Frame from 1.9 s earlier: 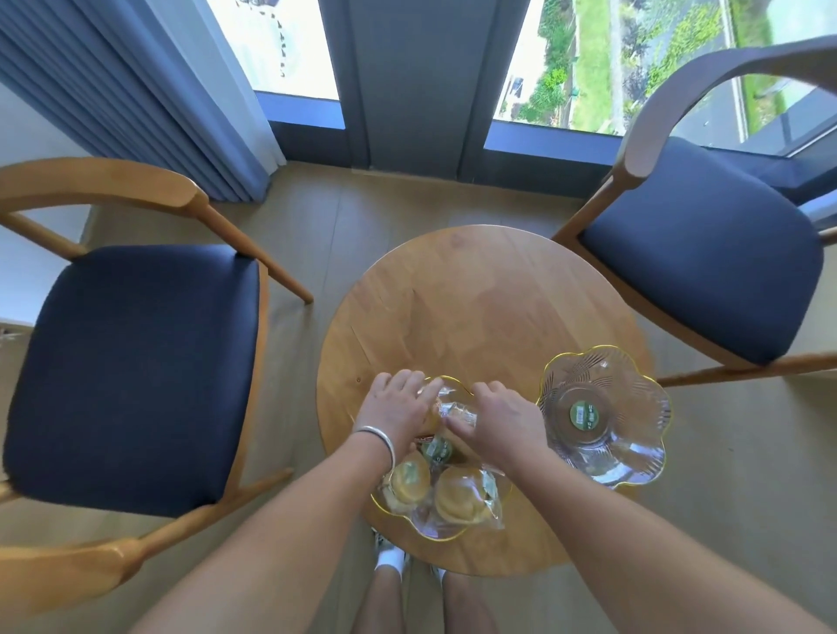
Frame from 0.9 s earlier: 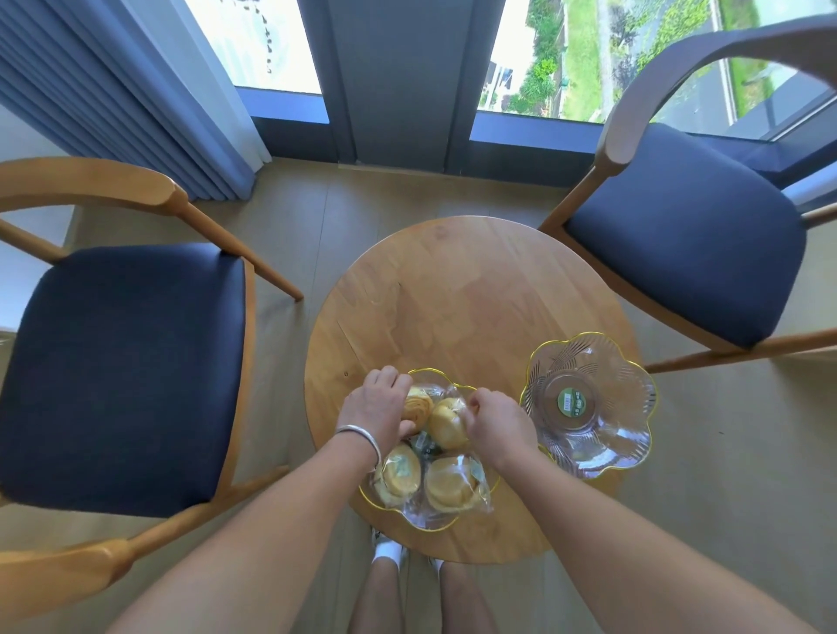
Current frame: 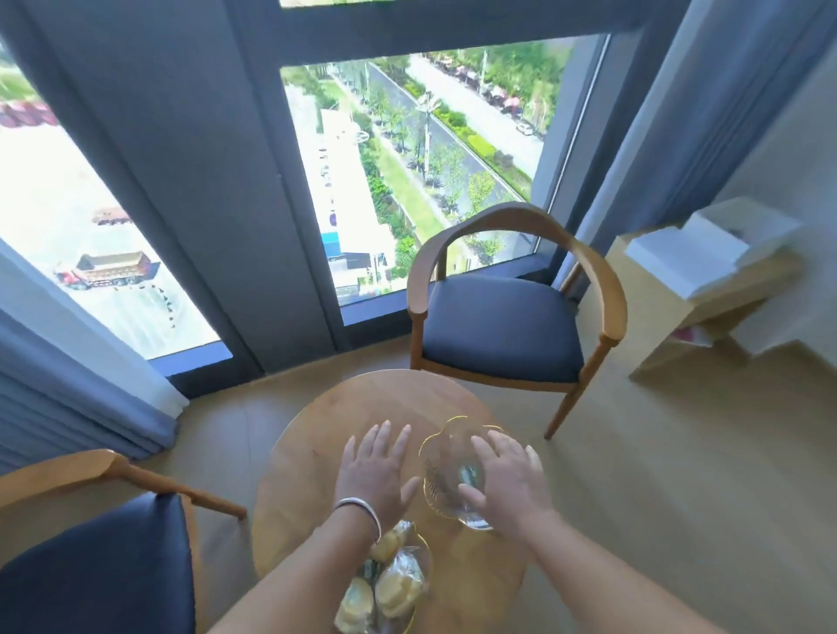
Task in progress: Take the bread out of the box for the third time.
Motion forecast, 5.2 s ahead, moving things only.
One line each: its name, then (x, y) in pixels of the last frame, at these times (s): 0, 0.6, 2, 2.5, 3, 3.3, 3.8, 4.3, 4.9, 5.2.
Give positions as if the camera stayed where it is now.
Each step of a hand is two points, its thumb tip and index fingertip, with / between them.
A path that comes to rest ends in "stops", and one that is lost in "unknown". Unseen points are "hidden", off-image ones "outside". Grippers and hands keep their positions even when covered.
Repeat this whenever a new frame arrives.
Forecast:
left hand: (421, 470)/(407, 419) (670, 476)/(676, 418) outside outside outside outside (820, 195)/(807, 177) (760, 192)/(739, 180) (767, 218)/(741, 211) (757, 239)/(738, 232)
right hand: (458, 479)/(474, 431) (721, 510)/(755, 476) outside outside outside outside outside (810, 187)/(796, 178) (778, 207)/(756, 198) (760, 229)/(736, 217)

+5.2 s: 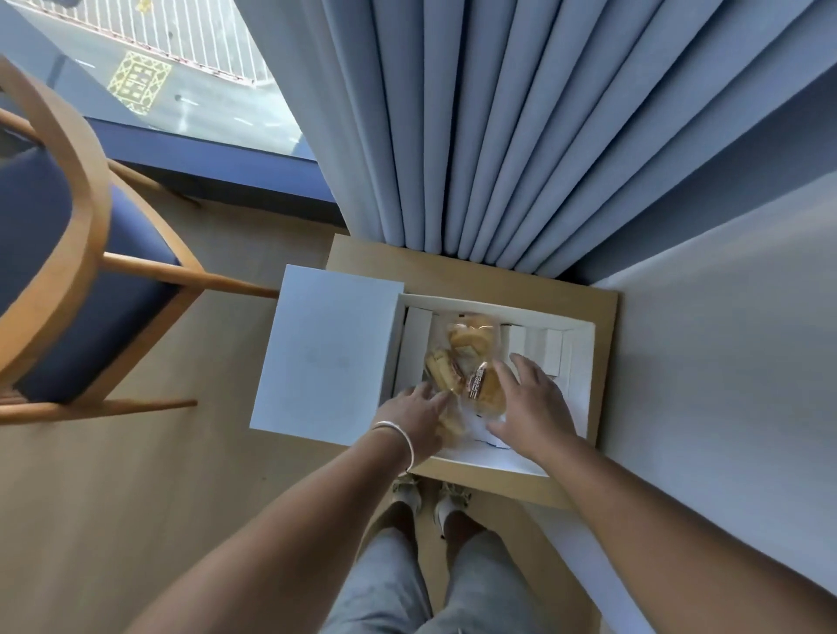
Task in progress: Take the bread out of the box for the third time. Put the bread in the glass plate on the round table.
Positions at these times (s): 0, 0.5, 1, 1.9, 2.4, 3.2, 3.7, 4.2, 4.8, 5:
wrapped yellow bread roll: (449, 425) (446, 424) (432, 400) (228, 389) outside outside outside outside outside outside
golden bread in brown-labelled wrapper: (488, 388) (482, 384) (511, 357) (469, 281) (192, 396) outside outside outside outside outside
left hand: (440, 434)/(453, 389) (432, 420)/(440, 394) (432, 412)/(423, 371) (248, 408)/(200, 365) outside outside outside outside outside outside
right hand: (484, 419)/(495, 358) (484, 408)/(484, 351) (503, 393)/(532, 337) (457, 345)/(490, 240) (177, 468)/(125, 389) outside outside outside outside outside

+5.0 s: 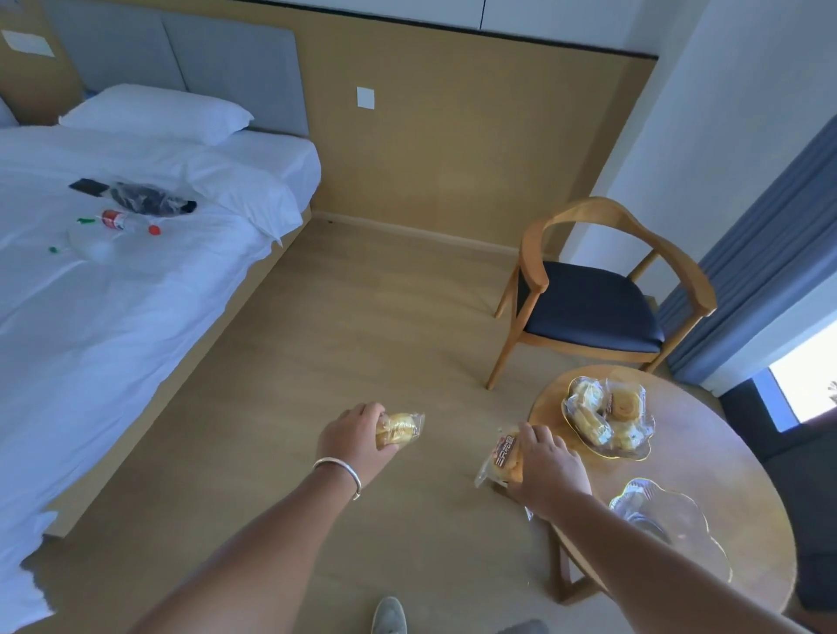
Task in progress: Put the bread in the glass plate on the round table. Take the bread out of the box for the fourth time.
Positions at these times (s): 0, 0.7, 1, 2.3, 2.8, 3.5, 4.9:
wrapped yellow bread roll: (398, 427) (527, 342) (614, 356) (658, 514) (651, 511) (647, 515) hidden
golden bread in brown-labelled wrapper: (507, 457) (595, 401) (673, 435) (660, 548) (664, 550) (650, 552) hidden
left hand: (394, 443)/(383, 415) (520, 350)/(518, 332) (610, 366)/(611, 347) (642, 499)/(662, 514) (641, 528)/(668, 532) (624, 522)/(658, 537) outside
right hand: (506, 478)/(519, 424) (587, 415)/(612, 383) (657, 441)/(696, 428) (650, 549)/(677, 556) (651, 539)/(682, 553) (646, 559)/(675, 556) outside

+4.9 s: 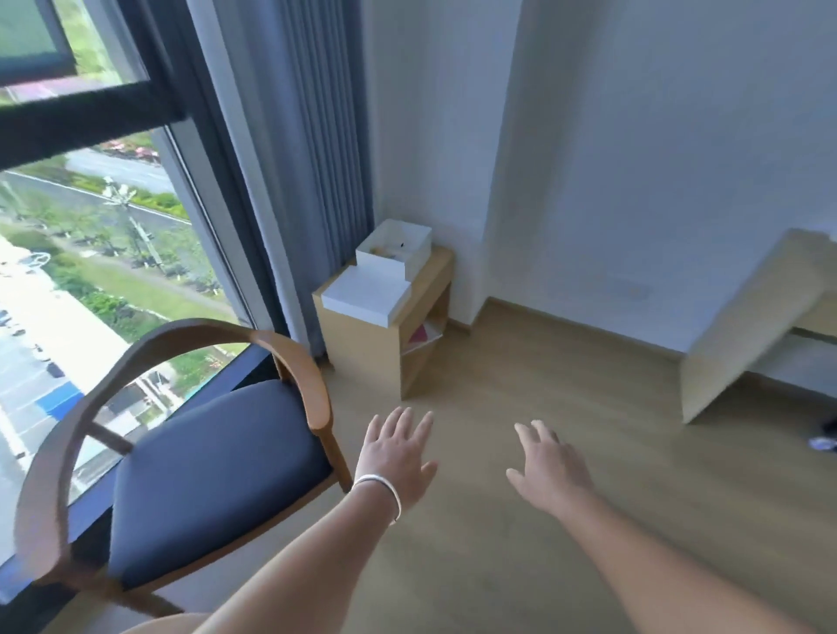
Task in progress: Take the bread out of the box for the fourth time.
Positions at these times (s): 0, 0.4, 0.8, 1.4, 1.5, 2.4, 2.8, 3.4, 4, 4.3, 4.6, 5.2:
left hand: (434, 455)/(427, 405) (488, 396)/(480, 354) (494, 361)/(486, 326) (478, 275)/(471, 253) (474, 271)/(469, 250) (492, 213)/(483, 197) (465, 208)/(454, 197) (415, 212)/(399, 207) (400, 230)/(380, 224) (399, 248)/(375, 243) (403, 253)/(374, 253) (399, 239)/(379, 243)
right hand: (505, 465)/(519, 422) (559, 423)/(570, 387) (556, 380)/(566, 352) (529, 288)/(538, 271) (527, 280)/(534, 264) (517, 212)/(517, 201) (490, 207)/(487, 198) (438, 203)/(429, 196) (410, 220)/(394, 218) (393, 237)/(376, 236) (393, 254)/(375, 252) (398, 243)/(378, 237)

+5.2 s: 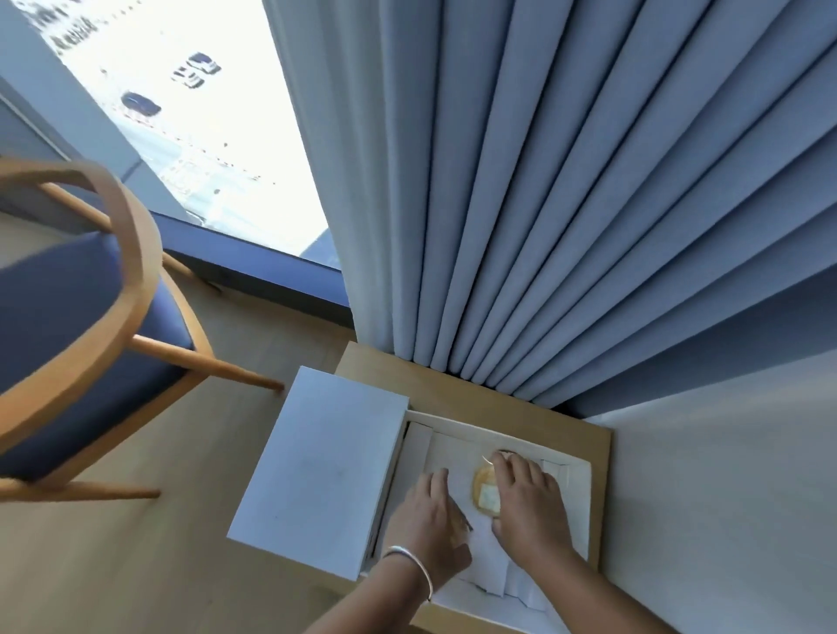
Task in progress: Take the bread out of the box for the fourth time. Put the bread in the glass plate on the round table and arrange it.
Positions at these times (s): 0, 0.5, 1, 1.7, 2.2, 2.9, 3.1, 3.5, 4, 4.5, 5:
wrapped yellow bread roll: (456, 523) (201, 562) outside hidden hidden outside hidden outside outside outside outside
wrapped round bread with white sachet: (490, 489) (339, 476) outside outside outside outside outside outside outside outside outside
left hand: (465, 531)/(447, 464) (205, 577)/(157, 499) unknown
right hand: (486, 518)/(491, 452) (331, 516)/(329, 411) outside unknown

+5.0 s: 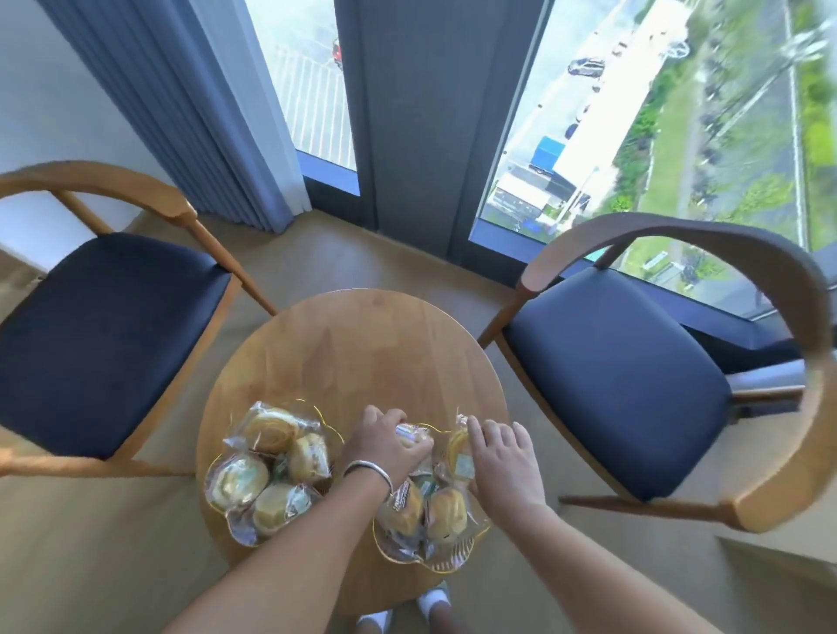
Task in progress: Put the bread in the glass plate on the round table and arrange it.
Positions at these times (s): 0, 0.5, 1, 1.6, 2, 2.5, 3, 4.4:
wrapped yellow bread roll: (403, 507) (403, 507) (403, 507) (403, 507) (409, 503) (410, 514) (402, 529) (382, 533)
golden bread in brown-labelled wrapper: (447, 515) (447, 515) (447, 515) (447, 515) (447, 515) (445, 515) (439, 531) (435, 527)
left hand: (428, 438)/(406, 421) (427, 446)/(410, 413) (417, 455)/(404, 431) (414, 486)/(371, 433) (423, 517)/(397, 467) (409, 538)/(409, 492) (409, 543)/(402, 506) (344, 486)/(344, 456)
right hand: (466, 474)/(473, 410) (446, 477)/(461, 419) (451, 481)/(460, 441) (454, 492)/(462, 443) (450, 507)/(461, 459) (441, 564)/(449, 504) (454, 538)/(453, 526) (427, 497)/(442, 441)

